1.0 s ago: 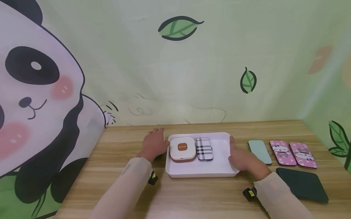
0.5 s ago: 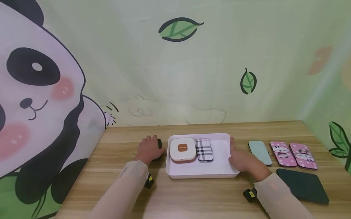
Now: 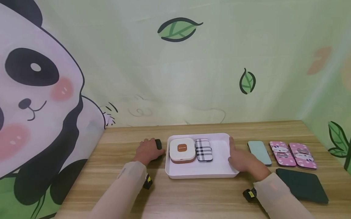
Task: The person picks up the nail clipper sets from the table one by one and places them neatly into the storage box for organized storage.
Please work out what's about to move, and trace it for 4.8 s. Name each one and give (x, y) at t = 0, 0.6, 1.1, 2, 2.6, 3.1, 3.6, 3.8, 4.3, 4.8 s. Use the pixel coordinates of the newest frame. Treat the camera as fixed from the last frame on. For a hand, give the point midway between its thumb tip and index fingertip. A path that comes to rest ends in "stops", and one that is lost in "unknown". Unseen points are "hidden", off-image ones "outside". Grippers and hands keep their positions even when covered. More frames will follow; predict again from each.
small black nail clipper case: (157, 147) (157, 146) (157, 146) (156, 145) (159, 141) (168, 137) (178, 137) (181, 137) (188, 138) (196, 139)
left hand: (158, 144) (158, 144) (158, 143) (156, 142) (159, 138) (168, 136) (176, 136) (179, 136) (185, 136) (193, 137)

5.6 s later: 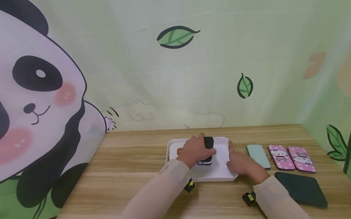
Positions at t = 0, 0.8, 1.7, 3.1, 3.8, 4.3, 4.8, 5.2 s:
small black nail clipper case: (208, 145) (214, 148) (219, 149) (220, 153) stops
left hand: (204, 141) (210, 142) (214, 145) (213, 153) (212, 155) (213, 155) (212, 152) (204, 148)

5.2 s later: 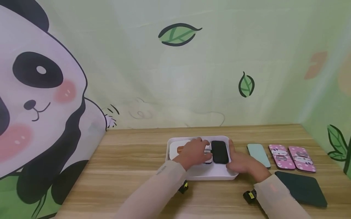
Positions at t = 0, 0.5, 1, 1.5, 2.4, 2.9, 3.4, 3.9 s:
left hand: (205, 146) (191, 139) (185, 135) (181, 133) (180, 132) (179, 132) (180, 134) (184, 141)
right hand: (222, 149) (222, 148) (222, 148) (222, 148) (222, 148) (222, 147) (221, 133) (217, 136)

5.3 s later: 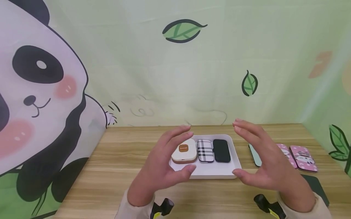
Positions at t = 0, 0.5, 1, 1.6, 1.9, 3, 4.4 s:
left hand: (191, 146) (188, 138) (182, 132) (178, 132) (175, 135) (173, 145) (169, 147)
right hand: (227, 146) (228, 145) (228, 143) (227, 142) (228, 141) (227, 141) (219, 141)

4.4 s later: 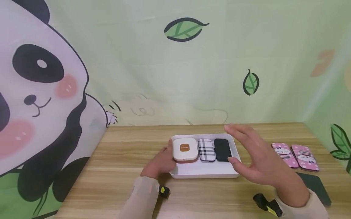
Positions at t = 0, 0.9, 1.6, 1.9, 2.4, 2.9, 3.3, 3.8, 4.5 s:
large dark green nail clipper case: (313, 186) (313, 186) (313, 186) (313, 186) (313, 186) (313, 186) (302, 188) (302, 188) (288, 182)
right hand: (222, 140) (227, 136) (245, 150) (254, 156) (269, 170) (275, 176) (277, 179) (276, 178) (266, 170)

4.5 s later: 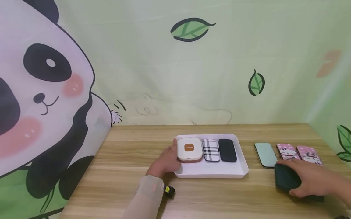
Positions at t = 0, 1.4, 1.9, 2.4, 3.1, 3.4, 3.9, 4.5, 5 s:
large dark green nail clipper case: (298, 181) (237, 150) (217, 149) (203, 148) (191, 148) (190, 149) (188, 149) stops
right hand: (271, 171) (223, 145) (207, 144) (194, 145) (185, 145) (183, 147) (181, 147) (193, 145) (192, 145)

